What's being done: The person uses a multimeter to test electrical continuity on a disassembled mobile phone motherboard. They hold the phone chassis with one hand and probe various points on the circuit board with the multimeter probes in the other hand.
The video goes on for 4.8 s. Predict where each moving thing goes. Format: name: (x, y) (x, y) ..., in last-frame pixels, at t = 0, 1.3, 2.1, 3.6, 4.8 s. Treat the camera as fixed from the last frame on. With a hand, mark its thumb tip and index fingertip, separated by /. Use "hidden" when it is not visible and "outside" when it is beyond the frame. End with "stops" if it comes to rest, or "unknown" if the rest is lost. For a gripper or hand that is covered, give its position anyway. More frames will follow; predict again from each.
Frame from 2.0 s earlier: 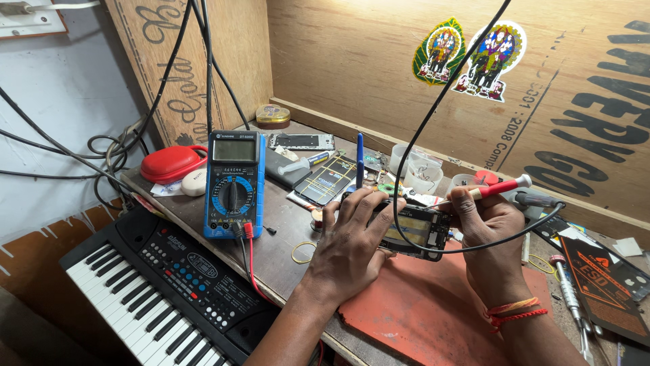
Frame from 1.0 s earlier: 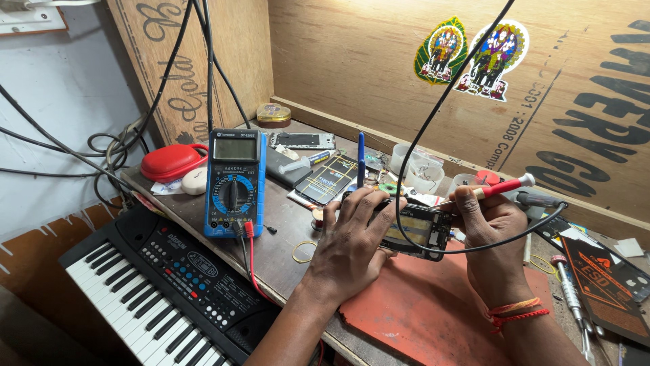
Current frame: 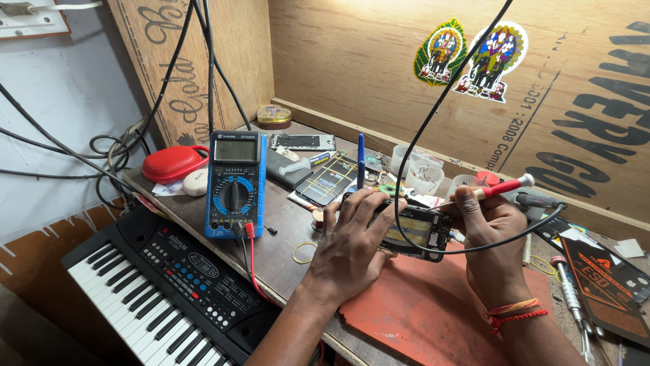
red screwdriver with white cap: (484, 192) (506, 192) (499, 192) (507, 193) (475, 208)
right hand: (465, 191)/(456, 196) (493, 183)/(474, 193) (480, 185)/(469, 196) (492, 183)/(477, 196) (454, 204)/(443, 198)

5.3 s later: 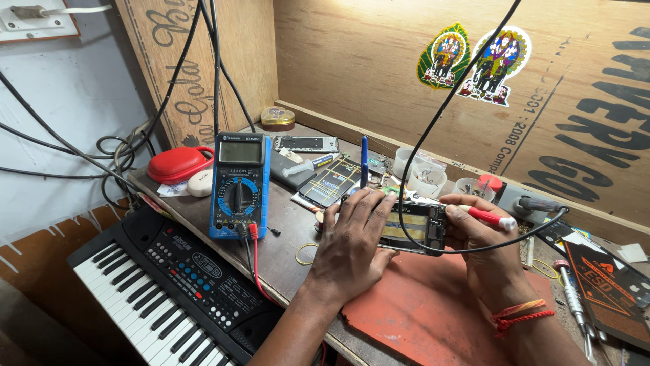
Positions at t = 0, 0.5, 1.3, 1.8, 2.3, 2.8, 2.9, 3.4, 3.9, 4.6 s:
red screwdriver with white cap: (473, 211) (488, 200) (465, 207) (465, 207) (468, 206) (470, 209) (469, 207) (465, 206) stops
left hand: (395, 256)/(392, 196) (396, 258)/(392, 217) (395, 260)/(396, 225) stops
right hand: (452, 208)/(444, 199) (473, 192)/(461, 188) (448, 205)/(441, 205) (447, 204)/(441, 205) (453, 203)/(447, 202) (454, 205)/(448, 209) (453, 204)/(447, 206) (449, 205)/(441, 208) stops

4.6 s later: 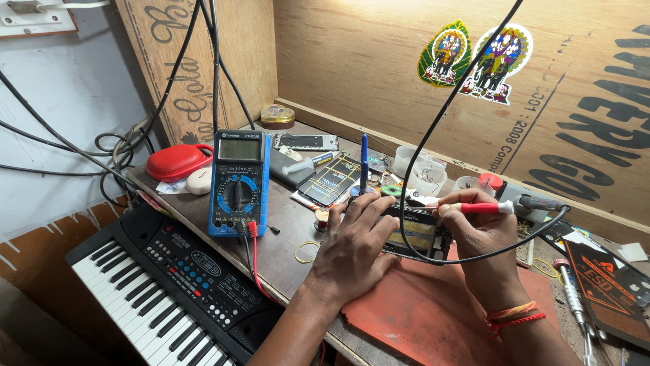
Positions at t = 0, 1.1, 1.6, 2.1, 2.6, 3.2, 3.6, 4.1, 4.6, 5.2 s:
disassembled black phone chassis: (400, 228) (400, 227) (399, 224) (397, 222) (395, 220) (388, 220) stops
red screwdriver with white cap: (463, 208) (488, 205) (489, 203) (479, 187) (478, 210) (490, 210) (485, 217) (485, 218) (480, 220) (476, 225)
left hand: (394, 260)/(397, 223) (394, 260)/(396, 224) (393, 257)/(396, 219) (390, 257)/(403, 201) (386, 252)/(396, 203) (385, 249)/(391, 196) stops
right hand: (445, 206)/(440, 204) (472, 198)/(457, 199) (465, 198)/(459, 205) (466, 190)/(454, 217) (459, 202)/(451, 200) (485, 200)/(473, 202) (472, 210)/(477, 210) (471, 212)/(478, 214) (463, 212)/(471, 213) (457, 219)/(466, 220)

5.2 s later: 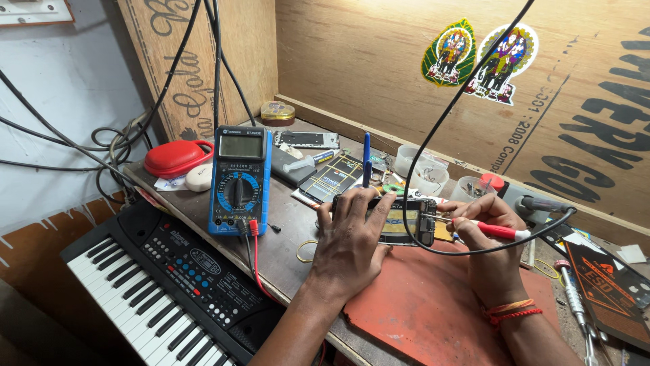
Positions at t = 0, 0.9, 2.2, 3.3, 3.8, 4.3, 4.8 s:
red screwdriver with white cap: (477, 226) (473, 226) (492, 226) (494, 223) (495, 223) (492, 219) (485, 207)
right hand: (459, 219)/(467, 221) (452, 217)/(462, 218) (476, 213)/(479, 211) (480, 208)/(482, 205) (480, 207)/(481, 206) (497, 191)/(488, 216) (479, 206)/(472, 198)

